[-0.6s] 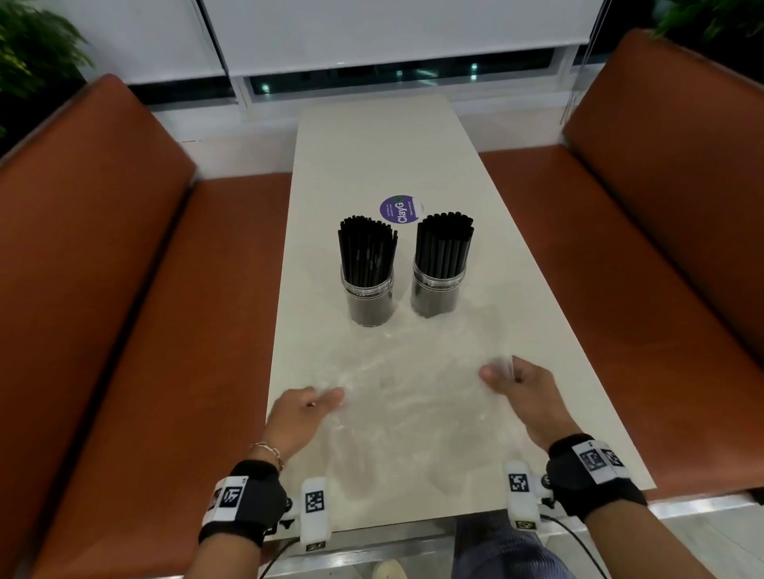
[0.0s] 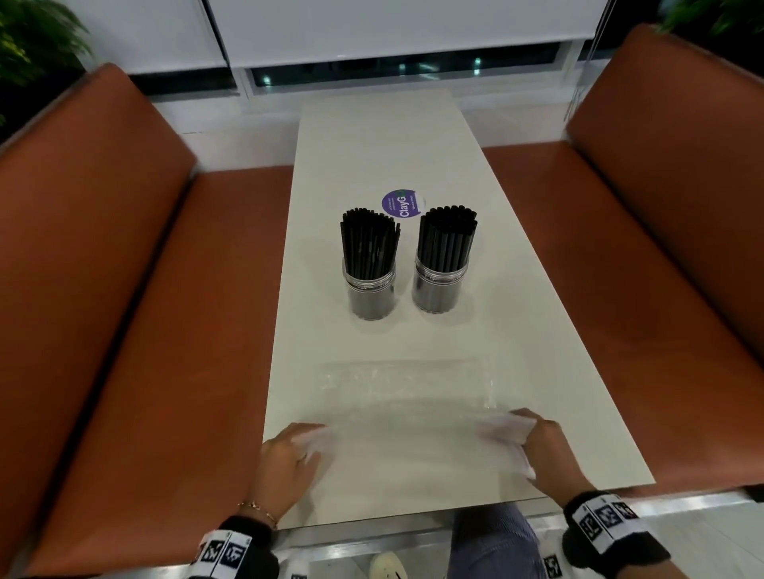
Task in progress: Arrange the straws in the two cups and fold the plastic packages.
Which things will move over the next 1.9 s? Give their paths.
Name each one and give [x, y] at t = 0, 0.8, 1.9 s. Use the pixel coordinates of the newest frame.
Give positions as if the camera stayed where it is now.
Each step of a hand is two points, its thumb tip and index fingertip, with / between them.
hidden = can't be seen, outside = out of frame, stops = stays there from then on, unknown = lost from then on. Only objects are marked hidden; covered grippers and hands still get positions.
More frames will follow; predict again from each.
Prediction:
clear plastic package: [412, 432] [435, 405] [431, 485]
left hand: [325, 452]/[330, 437] [415, 420]/[397, 360] [385, 433]/[408, 421]
right hand: [503, 457]/[501, 439] [472, 404]/[492, 405] [498, 443]/[466, 451]

